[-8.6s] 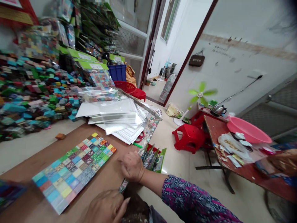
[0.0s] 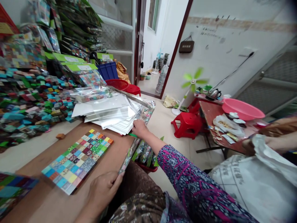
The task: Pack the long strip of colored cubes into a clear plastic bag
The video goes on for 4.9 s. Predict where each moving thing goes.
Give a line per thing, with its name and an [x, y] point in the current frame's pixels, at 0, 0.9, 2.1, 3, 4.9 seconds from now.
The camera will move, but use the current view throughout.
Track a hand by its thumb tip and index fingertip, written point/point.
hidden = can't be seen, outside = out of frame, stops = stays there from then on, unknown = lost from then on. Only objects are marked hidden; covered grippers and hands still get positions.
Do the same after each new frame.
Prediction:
red-handled scissors: hidden hidden [141, 130] [243, 189] [277, 196]
large white printed woven sack: [251, 183] [251, 183] [251, 183] [251, 183] outside
right hand: [134, 128]/[133, 127] [134, 129]/[135, 126] [144, 132]/[142, 129] [213, 184]/[216, 169] [247, 193]/[236, 182]

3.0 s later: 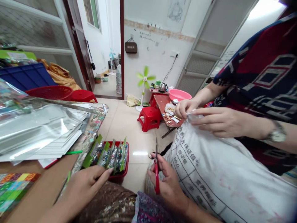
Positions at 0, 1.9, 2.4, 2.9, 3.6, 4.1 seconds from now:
red-handled scissors: [157, 167] [174, 161] [169, 156] [168, 151] [168, 153] [169, 153]
large white printed woven sack: [213, 173] [211, 171] [206, 172] [204, 171] [208, 172] [208, 172]
left hand: [112, 171]/[101, 185] [165, 142]/[164, 146] [163, 147]/[162, 152] [164, 148]/[162, 154] [163, 150]/[162, 157] [164, 150]/[163, 158]
right hand: [149, 172]/[152, 156] [167, 166]/[165, 160] [172, 160]/[163, 155] [172, 154]/[163, 158] [178, 154]/[162, 164] [180, 155]/[163, 167]

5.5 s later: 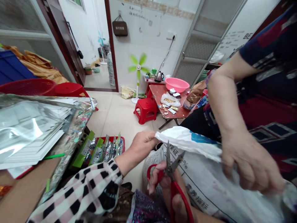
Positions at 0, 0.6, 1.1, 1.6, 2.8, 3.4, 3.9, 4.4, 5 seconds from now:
red-handled scissors: hidden [200, 155] [200, 148] [192, 156] hidden [292, 144] hidden hidden hidden
large white printed woven sack: [204, 177] [206, 188] [200, 184] [199, 186] [197, 183] [204, 183] [202, 183] [198, 183] [194, 184]
left hand: [160, 140]/[161, 144] [138, 137]/[135, 140] [137, 140]/[132, 144] [137, 141]/[133, 145] [135, 146]/[136, 141] [151, 158]/[148, 150] [150, 159]/[149, 155] [150, 165]/[148, 162] [153, 172]/[154, 170]

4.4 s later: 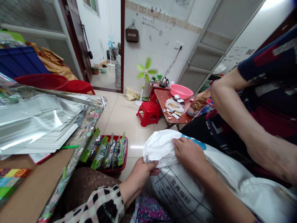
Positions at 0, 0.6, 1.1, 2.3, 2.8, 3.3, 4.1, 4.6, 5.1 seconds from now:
large white printed woven sack: [204, 181] [201, 181] [197, 178] [199, 179] [198, 179] [199, 180] stops
left hand: [160, 162]/[157, 159] [164, 167]/[163, 166] [157, 160]/[160, 166] [158, 160]/[157, 169] [157, 160]/[157, 169] [154, 156]/[156, 166] [156, 156]/[159, 162] [152, 146]/[154, 145] [144, 168]/[144, 171]
right hand: [176, 144]/[173, 142] [173, 145]/[173, 145] [176, 146]/[175, 148] [173, 144]/[173, 145] [175, 135]/[174, 131] [155, 163]/[157, 151] [167, 141]/[165, 145] [156, 149]/[156, 147] [162, 143]/[159, 142]

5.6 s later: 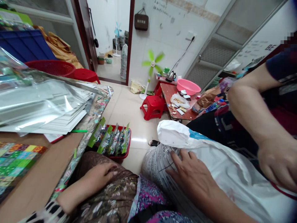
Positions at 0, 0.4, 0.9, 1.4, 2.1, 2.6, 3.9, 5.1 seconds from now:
left hand: [114, 172]/[118, 168] [112, 175]/[116, 169] [113, 176]/[118, 171] [112, 176]/[117, 170] [115, 176]/[118, 170] [115, 177]/[118, 171] [117, 177]/[121, 172] [115, 160]/[115, 158]
right hand: [171, 169]/[172, 158] [169, 165]/[167, 151] [166, 159]/[162, 150] [173, 160]/[166, 155] [170, 161]/[160, 148] [173, 160]/[158, 149] [179, 161]/[163, 153] [176, 162]/[159, 147]

